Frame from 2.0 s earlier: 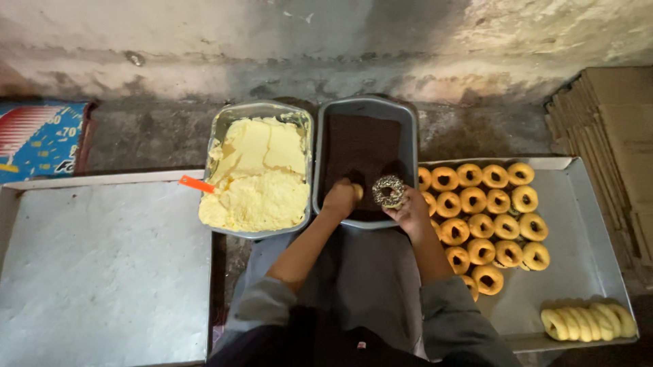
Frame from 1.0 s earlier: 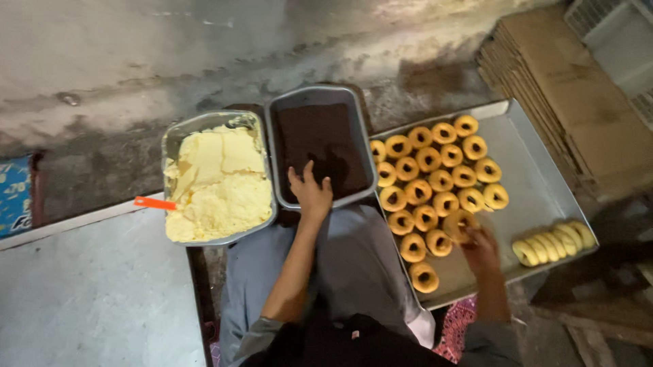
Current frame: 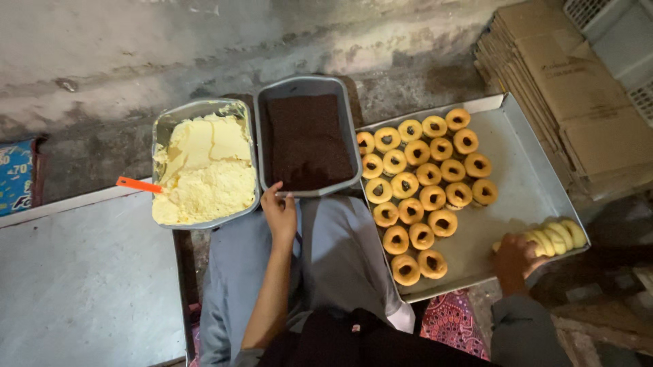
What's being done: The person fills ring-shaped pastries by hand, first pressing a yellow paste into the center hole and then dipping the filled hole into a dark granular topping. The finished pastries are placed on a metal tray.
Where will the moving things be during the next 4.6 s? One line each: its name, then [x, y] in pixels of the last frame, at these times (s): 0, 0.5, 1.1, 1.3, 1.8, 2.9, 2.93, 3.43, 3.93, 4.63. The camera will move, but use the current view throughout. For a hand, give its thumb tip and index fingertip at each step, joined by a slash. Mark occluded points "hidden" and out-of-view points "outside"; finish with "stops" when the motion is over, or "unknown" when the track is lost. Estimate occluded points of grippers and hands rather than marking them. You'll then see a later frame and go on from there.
ring pastry: [504, 247] [332, 234] [213, 252] [207, 252] [208, 250] [298, 174] [299, 176] [295, 157] [464, 211] [447, 253]
ring pastry: [522, 243] [348, 219] [215, 194] [207, 209] [210, 209] [331, 164] [332, 165] [298, 167] [464, 217] hidden
left hand: [290, 197]/[281, 186] [317, 224]/[329, 218] [194, 258]/[208, 244] [183, 260]/[201, 243] [186, 257]/[201, 241] [303, 165]/[297, 166] [304, 166]/[298, 167] [293, 166]/[300, 158] [299, 166]/[275, 151] [267, 207]/[256, 197]
right hand: [493, 241]/[519, 234] [350, 214]/[351, 201] [219, 213]/[211, 205] [209, 225]/[201, 216] [214, 226]/[206, 218] [343, 159]/[338, 155] [344, 159]/[338, 154] [297, 162]/[299, 146] [473, 210]/[469, 206] [518, 239]/[542, 235]

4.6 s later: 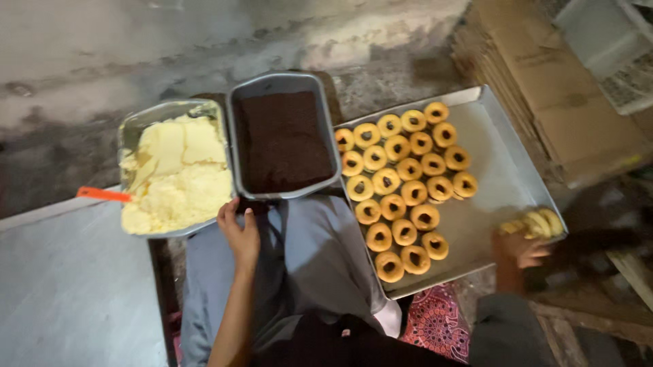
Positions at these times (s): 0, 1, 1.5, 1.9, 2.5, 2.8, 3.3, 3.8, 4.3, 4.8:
ring pastry: [510, 229] [230, 251] [156, 255] [159, 256] [174, 247] [235, 209] [282, 166] [286, 150] [469, 207] [449, 212]
ring pastry: [524, 226] [238, 234] [133, 222] [140, 222] [151, 241] [242, 187] [312, 161] [282, 161] [468, 212] hidden
left hand: [249, 210]/[238, 200] [224, 241]/[231, 237] [130, 266]/[148, 246] [140, 264]/[150, 248] [153, 253]/[166, 237] [219, 213]/[229, 202] [282, 173]/[279, 172] [271, 157]/[282, 151] [261, 159]/[239, 142] [260, 178]/[248, 164]
right hand: [503, 227]/[526, 222] [250, 234]/[248, 224] [148, 229]/[136, 222] [157, 231]/[143, 227] [179, 251]/[161, 249] [254, 186]/[251, 179] [323, 156]/[317, 150] [291, 151]/[302, 138] [473, 204]/[479, 201] [495, 210]/[516, 210]

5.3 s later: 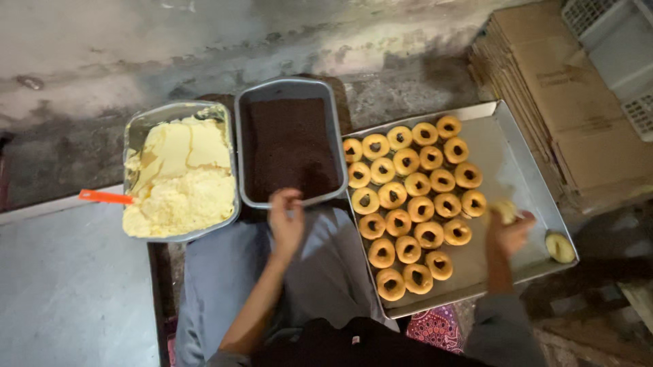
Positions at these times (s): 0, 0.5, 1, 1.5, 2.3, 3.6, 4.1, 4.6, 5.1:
ring pastry: [497, 214] [243, 232] [184, 268] [189, 260] [226, 243] [260, 230] [274, 233] [183, 271] [170, 271]
ring pastry: [507, 211] [243, 236] [178, 237] [164, 244] [298, 174] [383, 199] stops
ring pastry: [559, 247] [559, 247] [559, 247] [559, 247] [559, 247] [543, 248] [368, 199] [188, 238] [162, 255]
left hand: [299, 200]/[297, 194] [221, 235]/[244, 221] [153, 279]/[170, 260] [160, 275]/[174, 255] [200, 246]/[215, 236] [239, 230]/[256, 220] [252, 230]/[269, 223] [161, 278]/[176, 261] [147, 282]/[161, 263]
right hand: [500, 210]/[527, 206] [246, 246]/[241, 221] [182, 246]/[174, 243] [176, 257]/[164, 254] [307, 167]/[303, 165] [526, 239]/[537, 226] [369, 203]/[376, 189] [190, 252]/[176, 249] [162, 270]/[149, 269]

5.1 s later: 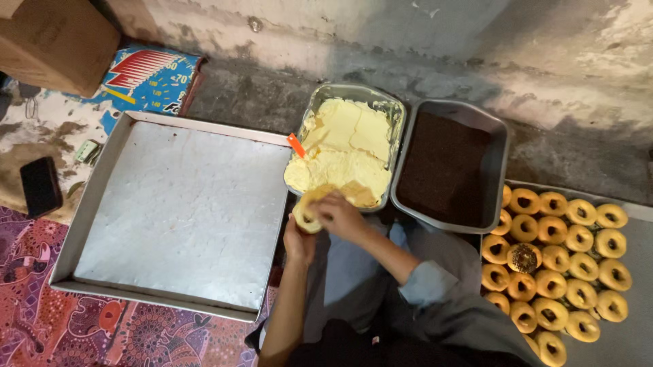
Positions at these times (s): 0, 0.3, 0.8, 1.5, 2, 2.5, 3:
ring pastry: [307, 216] [311, 220] [419, 194] [470, 180] [581, 300] [590, 338] [597, 347]
ring pastry: [316, 201] [334, 192] [466, 195] [509, 188] [611, 311] [620, 354] hidden
left hand: [290, 216]/[304, 206] [295, 219]/[309, 210] [419, 194]/[417, 200] [447, 183]/[457, 180] [485, 237]/[488, 235] [477, 238]/[473, 234] [482, 228]/[491, 239]
right hand: [321, 214]/[314, 208] [337, 203]/[330, 193] [452, 193]/[450, 189] [486, 190]/[499, 175] [595, 309]/[588, 303] [590, 331]/[600, 350] [567, 363]/[570, 364]

